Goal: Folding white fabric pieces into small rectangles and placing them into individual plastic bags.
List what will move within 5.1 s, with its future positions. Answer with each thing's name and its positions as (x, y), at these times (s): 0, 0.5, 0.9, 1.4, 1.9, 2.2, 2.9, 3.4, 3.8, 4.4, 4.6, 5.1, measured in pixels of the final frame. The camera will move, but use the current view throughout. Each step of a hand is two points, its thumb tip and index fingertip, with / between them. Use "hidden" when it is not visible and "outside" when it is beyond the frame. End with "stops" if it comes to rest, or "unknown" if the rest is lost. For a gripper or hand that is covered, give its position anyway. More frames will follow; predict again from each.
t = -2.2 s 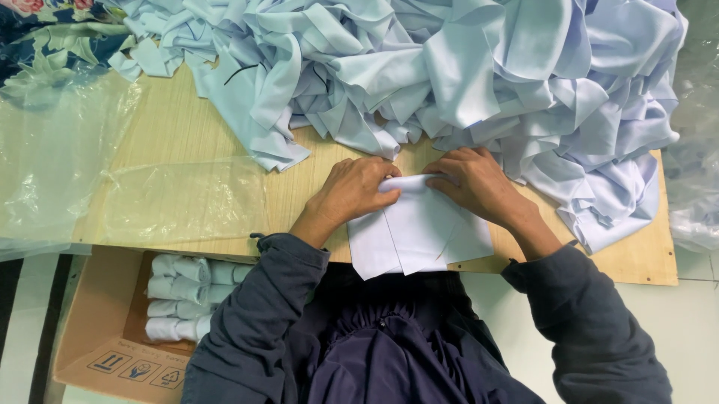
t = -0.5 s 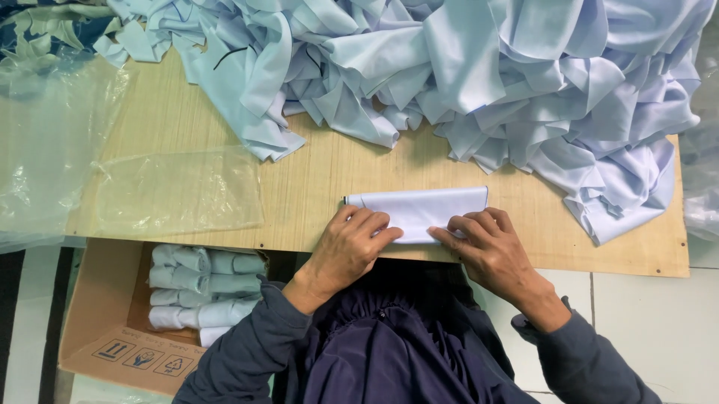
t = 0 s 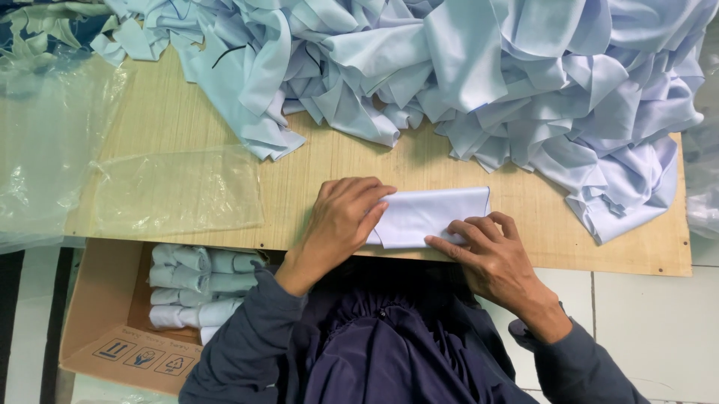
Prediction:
white fabric piece (small folded bundle): (425, 217) (432, 216) (436, 188) (412, 213) (419, 220) (422, 220) (426, 221) (422, 220) (418, 222) (417, 235) stops
left hand: (386, 209)/(394, 193) (412, 214)/(412, 202) (411, 204)/(422, 199) (400, 239)/(405, 230) (392, 224)/(395, 204) (404, 220)/(400, 192) (403, 220)/(413, 192) (392, 214)/(414, 204) (405, 202)/(412, 194) (402, 193)/(415, 174) (397, 201)/(410, 197) (407, 214)/(409, 196)
right hand: (462, 248)/(432, 238) (461, 249)/(431, 239) (436, 222)/(429, 214) (463, 225)/(462, 180) (459, 204)/(474, 155) (460, 177)/(463, 139) (461, 169)/(460, 140) (452, 179)/(469, 157) (437, 189)/(447, 181) (458, 204)/(449, 209) (457, 213)/(448, 213) (447, 225)/(445, 209)

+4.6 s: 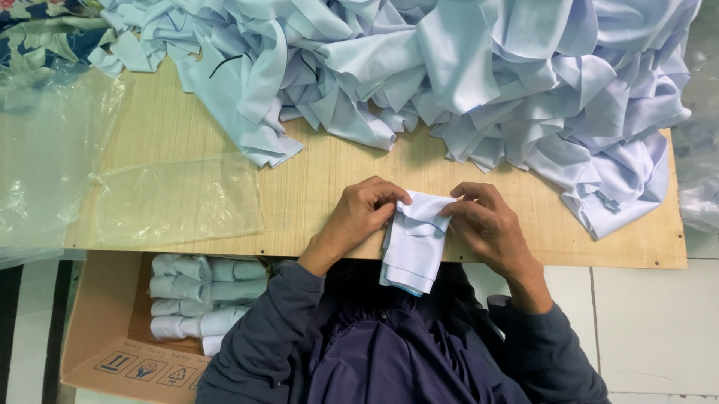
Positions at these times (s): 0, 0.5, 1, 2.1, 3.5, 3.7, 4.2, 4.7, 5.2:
white fabric piece (small folded bundle): (417, 241) (415, 242) (418, 230) (420, 230) (424, 217) (423, 219) (426, 228) stops
left hand: (395, 203)/(408, 200) (406, 216)/(407, 199) (408, 206)/(410, 191) (411, 222)/(406, 217) (399, 208)/(414, 205) (400, 216)/(408, 217) (417, 242)/(414, 226) (411, 250)/(419, 234) (414, 248)/(417, 231)
right hand: (454, 214)/(445, 214) (445, 226)/(443, 210) (446, 208)/(443, 192) (447, 226)/(443, 219) (453, 221)/(437, 207) (454, 229)/(434, 216) (442, 233)/(437, 217) (440, 245)/(454, 208) (442, 241)/(463, 206)

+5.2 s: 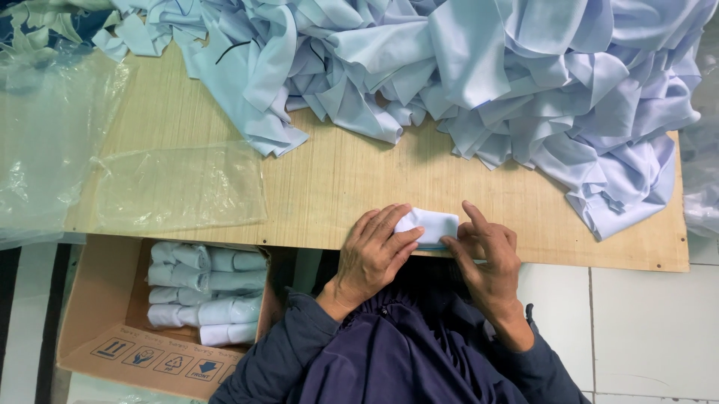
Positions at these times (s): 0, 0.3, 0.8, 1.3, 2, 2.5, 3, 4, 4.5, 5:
white fabric piece (small folded bundle): (429, 228) (423, 229) (416, 237) (392, 230) (326, 196) (309, 187) (288, 169) (191, 191) (152, 196) (113, 185)
small clear plastic bag: (180, 186) (180, 186) (180, 186) (205, 195) (229, 199) (224, 198) (222, 196) (201, 210) (194, 211) (186, 215)
left hand: (418, 244)/(422, 227) (415, 245)/(414, 215) (380, 239)/(369, 211) (261, 202)/(256, 197) (303, 205)/(297, 199) (296, 197)/(292, 182) (299, 189)/(278, 152) (287, 192)/(259, 153) (219, 187)/(202, 163) (202, 195)/(170, 159)
right hand: (446, 238)/(468, 203) (442, 238)/(448, 209) (435, 248)/(435, 231) (410, 241)/(410, 222) (335, 203)/(338, 186) (325, 192)/(328, 171) (298, 178)/(302, 152) (207, 156)/(224, 121) (200, 148)/(215, 126) (179, 177)/(181, 141)

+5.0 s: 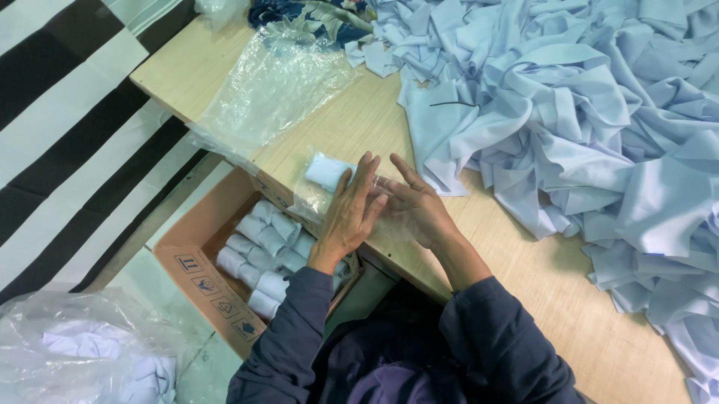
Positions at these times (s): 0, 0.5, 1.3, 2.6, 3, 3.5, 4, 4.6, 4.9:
small clear plastic bag: (354, 202) (359, 189) (337, 170) stops
white fabric piece with pointed end: (438, 141) (438, 141) (550, 230) (613, 345) (609, 341) (631, 336) (620, 335) (706, 349) (706, 349)
white fabric piece with curved edge: hidden hidden (507, 244) (507, 244) (507, 244) (507, 244) (507, 244) (480, 227) (558, 244)
left hand: (386, 196)/(381, 158) (390, 202)/(383, 167) (423, 195)/(435, 186) (569, 346)/(573, 305) (549, 333)/(564, 325) (534, 318)/(554, 290) (499, 274)/(510, 262) (451, 193)/(444, 201) (538, 251)/(533, 252)
right hand: (394, 176)/(396, 150) (461, 188)/(454, 170) (617, 272)/(616, 261) (639, 356)/(632, 327) (632, 352)/(653, 326) (644, 392)/(667, 347) outside/(678, 356) (544, 343)/(548, 323) (545, 323)/(563, 295)

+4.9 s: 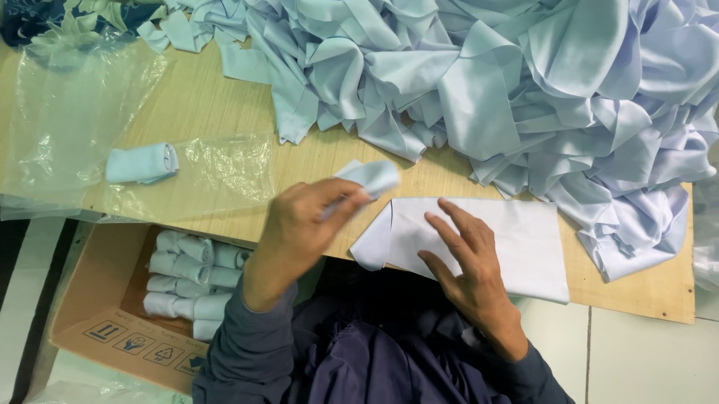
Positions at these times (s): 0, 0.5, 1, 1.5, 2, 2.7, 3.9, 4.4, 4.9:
white fabric piece with pointed end: (472, 245) (472, 245) (472, 245) (447, 231) (473, 186) stops
white fabric piece with curved edge: (362, 182) (430, 213) (545, 219) (539, 232) (551, 259) (456, 242) (450, 226) (444, 228) (448, 239)
left hand: (360, 193)/(362, 194) (410, 255)/(406, 189) (425, 276)/(437, 251) (391, 219)/(391, 193) (452, 280)/(450, 273) (369, 220)/(367, 194) (353, 182)/(349, 160) (330, 217)/(327, 196) (328, 235)/(335, 223)
right hand: (421, 250)/(422, 218) (442, 203)/(436, 202) (601, 199)/(616, 172) (582, 208)/(591, 188) (635, 253)/(645, 211) (562, 271)/(559, 256) (606, 255)/(598, 245) (573, 254)/(578, 229) (601, 269)/(610, 246)

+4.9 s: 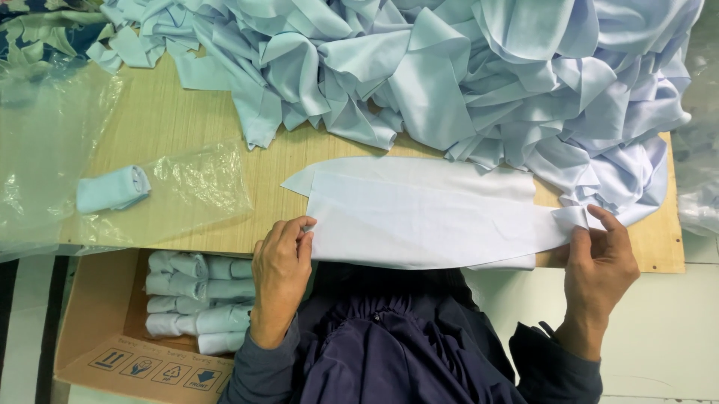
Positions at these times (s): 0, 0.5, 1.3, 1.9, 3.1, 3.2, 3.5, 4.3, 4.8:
white fabric piece with pointed end: (421, 174) (421, 174) (414, 169) (428, 171) (429, 174) (429, 174) (429, 178) (427, 179) (423, 192)
white fabric piece with curved edge: (425, 224) (411, 224) (399, 222) (415, 224) (414, 223) (414, 221) (419, 215) (424, 206) (421, 207)
left hand: (307, 237)/(312, 223) (310, 236)/(313, 224) (305, 186)/(297, 184) (342, 211)/(340, 195) (333, 250)/(336, 243) (332, 247)/(337, 242) (332, 227)/(330, 216) (342, 170)/(336, 152) (337, 173)/(340, 162)
right hand: (583, 232)/(590, 208) (516, 228)/(524, 206) (478, 227)/(474, 217) (526, 249)/(522, 240) (499, 257)/(494, 253) (500, 260)/(494, 255) (515, 245)/(513, 240) (511, 184)/(520, 166) (527, 189)/(522, 182)

